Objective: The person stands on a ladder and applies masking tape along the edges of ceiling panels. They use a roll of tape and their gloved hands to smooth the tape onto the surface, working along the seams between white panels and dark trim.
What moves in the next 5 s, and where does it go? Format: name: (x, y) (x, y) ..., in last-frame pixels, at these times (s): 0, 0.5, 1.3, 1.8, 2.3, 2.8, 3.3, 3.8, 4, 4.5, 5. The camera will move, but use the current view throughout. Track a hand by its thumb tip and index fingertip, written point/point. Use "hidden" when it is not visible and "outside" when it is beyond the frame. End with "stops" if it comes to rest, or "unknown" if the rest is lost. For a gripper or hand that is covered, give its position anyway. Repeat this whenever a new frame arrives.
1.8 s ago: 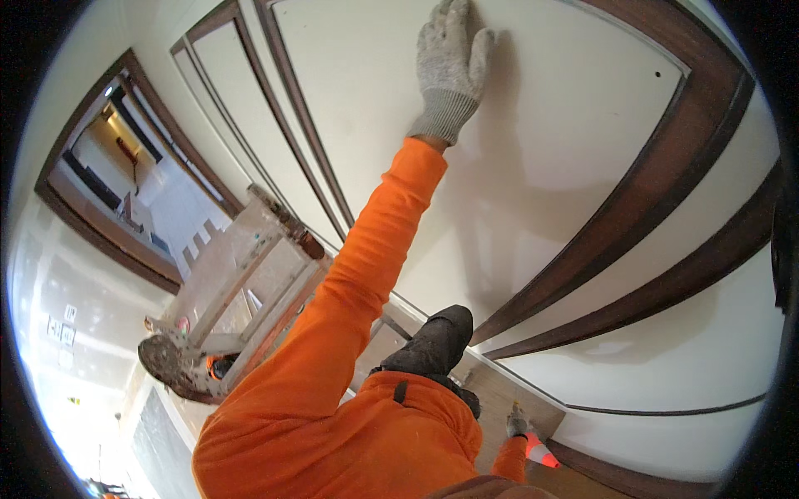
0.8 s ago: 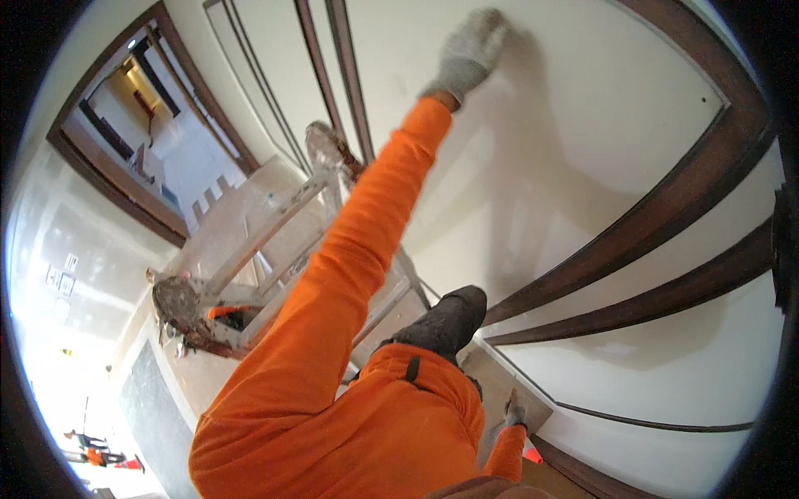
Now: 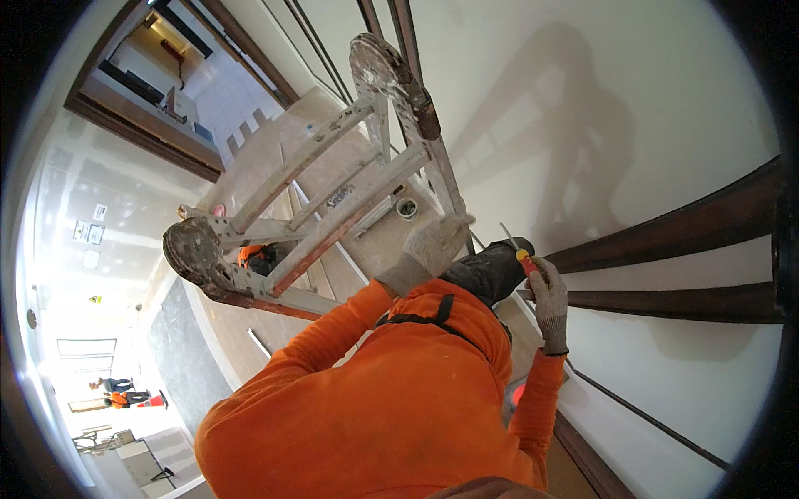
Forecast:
red and yellow screwdriver: (526, 261) (554, 277) (478, 33) (400, 16) (400, 20) (397, 20) (385, 13) (569, 133) (551, 289) (503, 372) (510, 344)
left hand: (463, 237)/(468, 223) (467, 236)/(477, 217) (437, 171)/(407, 133) (439, 172)/(411, 132) (441, 169)/(413, 129) (439, 170)/(414, 132) (436, 170)/(414, 137) (434, 171)/(414, 139) (423, 166)/(403, 142) (419, 151)/(393, 133) (420, 158)/(395, 139)
right hand: (534, 272)/(535, 261) (553, 281)/(563, 276) (468, 6)/outside outside (365, 1)/(399, 3) (360, 15)/(383, 0) (350, 29)/(387, 18) (559, 117)/(560, 109) (543, 289)/(555, 282) (501, 370)/(497, 365) (506, 344)/(500, 344)

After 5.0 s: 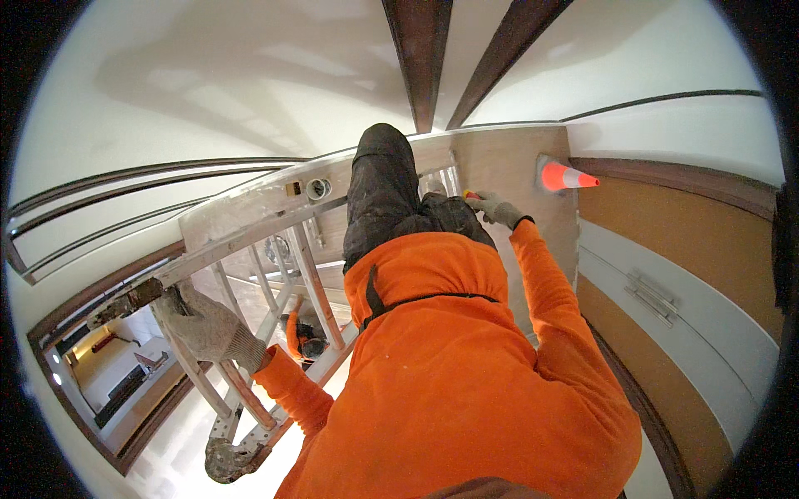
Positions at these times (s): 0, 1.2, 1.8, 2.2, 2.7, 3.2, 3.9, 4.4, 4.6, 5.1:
left hand: (182, 281)/(167, 289) (194, 271)/(170, 281) (196, 259)/(177, 265) (191, 268)/(172, 275) (190, 266)/(169, 273) (187, 271)/(167, 281) (364, 272)/(359, 265) (360, 270)/(355, 266) (366, 273)/(352, 271) (298, 291)/(294, 272)
right hand: (467, 202)/(466, 204) (351, 262)/(356, 258) (371, 237)/(374, 232) (358, 251)/(354, 250) (358, 273)/(347, 264) (344, 277)/(353, 266) (373, 250)/(364, 244) (375, 253)/(371, 252) (387, 242)/(384, 240) (369, 256)/(368, 244)

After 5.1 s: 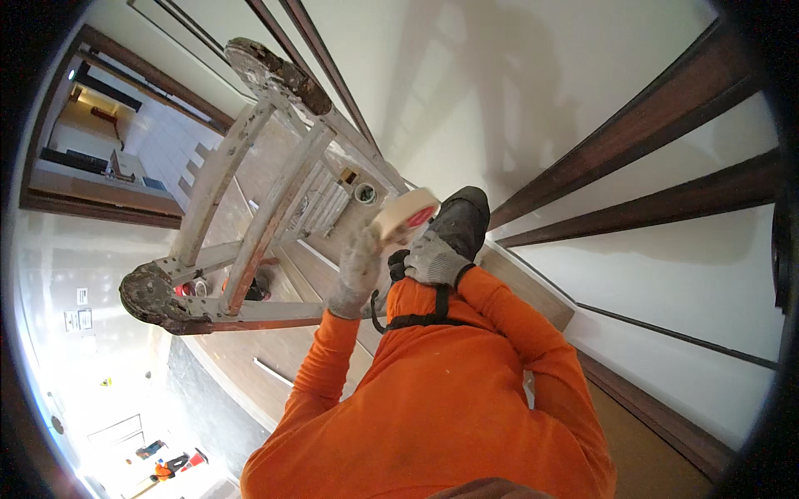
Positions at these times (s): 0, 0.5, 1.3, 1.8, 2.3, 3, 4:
roll of beige masking tape: (406, 217) (532, 212) (588, 248) (522, 143) (520, 177) (523, 281) (562, 239)
left hand: (375, 242)/(380, 227) (505, 252)/(508, 223) (545, 291)/(580, 240) (448, 104)/(489, 104) (470, 127)/(507, 140) (501, 266)/(517, 254) (518, 278)/(533, 242)
right hand: (409, 272)/(413, 264) (556, 216)/(555, 182) (618, 240)/(596, 209) (502, 207)/(578, 167) (491, 222)/(541, 197) (487, 301)/(538, 269) (580, 278)/(621, 266)

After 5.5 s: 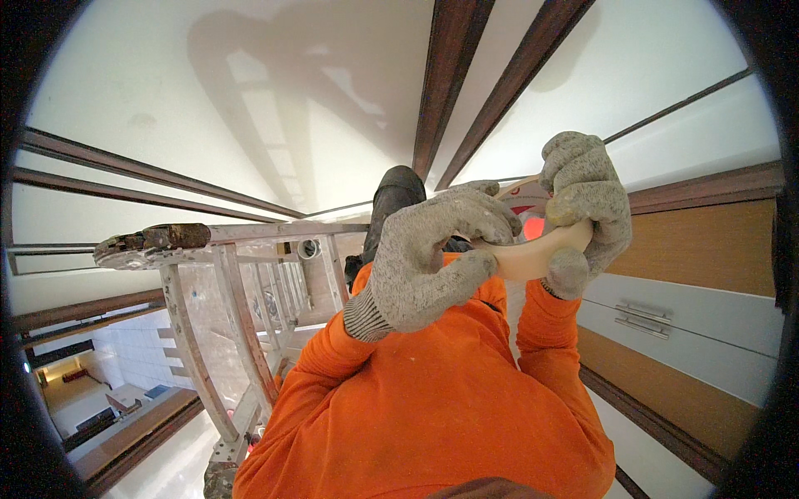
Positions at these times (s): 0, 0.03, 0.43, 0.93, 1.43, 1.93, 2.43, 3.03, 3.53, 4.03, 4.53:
roll of beige masking tape: (529, 235) (529, 234) (533, 233) (528, 232) (546, 210) (506, 212) (513, 227) (488, 227) (508, 214) (495, 221) (508, 222)
left hand: (487, 264)/(503, 239) (487, 265)/(503, 239) (477, 263)/(505, 236) (486, 270)/(503, 231) (463, 218)/(473, 204) (463, 205)/(452, 186) (496, 223)/(473, 171) (499, 228)/(482, 153) (486, 212)/(472, 151) (493, 234)/(487, 161) (493, 228)/(489, 172)
right hand: (544, 289)/(557, 208) (544, 289)/(558, 208) (547, 291)/(559, 207) (541, 297)/(554, 205) (596, 241)/(579, 170) (536, 209)/(541, 183) (474, 253)/(485, 215) (479, 248)/(477, 232) (478, 222)/(488, 201) (480, 252)/(498, 230) (494, 235)/(502, 218)

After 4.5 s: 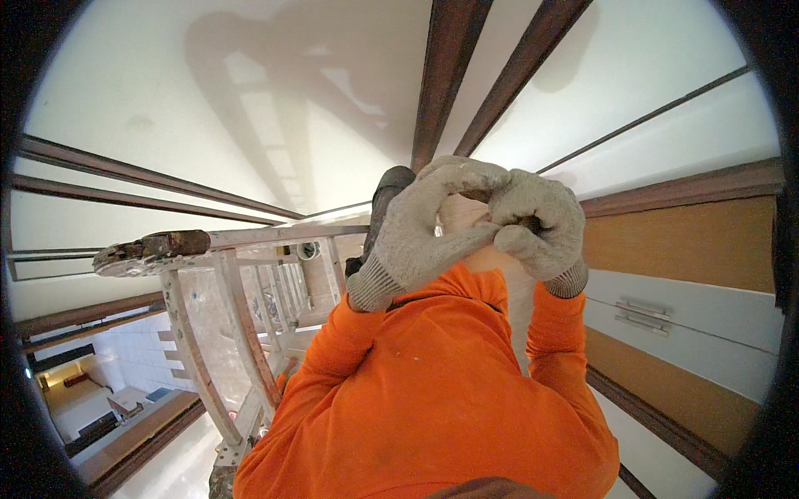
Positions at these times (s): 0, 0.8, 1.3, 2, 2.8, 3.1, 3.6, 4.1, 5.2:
roll of beige masking tape: (509, 225) (517, 231) (504, 233) (534, 248) (539, 253) (540, 248) (540, 245) (549, 229) (416, 159)
left hand: (494, 230)/(489, 174) (487, 257)/(497, 219) (457, 272)/(484, 230) (491, 300)/(504, 254) (496, 297)/(508, 261) (493, 288)/(510, 255) (493, 282)/(510, 249) (499, 284)/(517, 241) (460, 216)/(457, 188)
right hand: (495, 238)/(504, 221) (603, 218)/(562, 184) (588, 213)/(536, 190) (629, 218)/(548, 202) (622, 231)/(561, 216) (623, 237)/(559, 200) (626, 228)/(556, 197) (622, 171)/(560, 182) (477, 221)/(490, 173)

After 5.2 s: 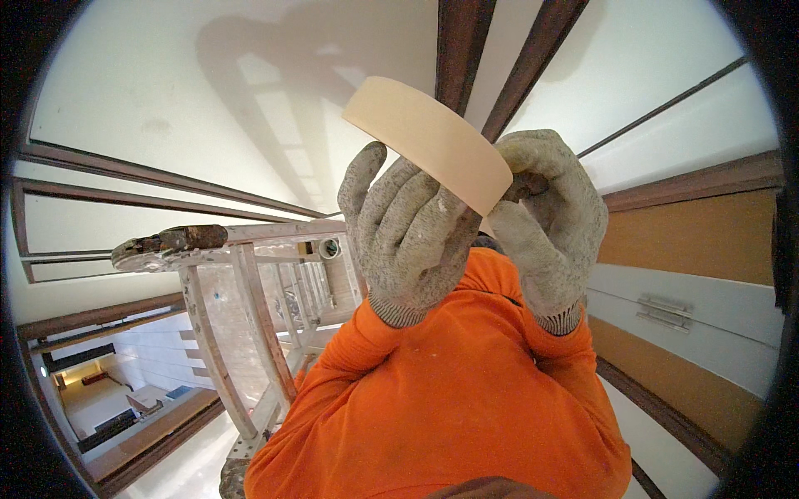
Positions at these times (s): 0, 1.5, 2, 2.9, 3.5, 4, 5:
roll of beige masking tape: (427, 146) (430, 132) (417, 133) (455, 133) (471, 167) (456, 168) (449, 165)
left hand: (475, 203)/(469, 173) (462, 202)/(455, 164) (459, 197)/(449, 161) (478, 202)/(463, 155) (488, 233)/(480, 191) stops
right hand: (490, 205)/(501, 157) (470, 198)/(485, 149) (475, 188)/(481, 148) (497, 187)/(500, 142) (509, 207)/(526, 187) (504, 218)/(512, 202) (489, 217)/(509, 201)

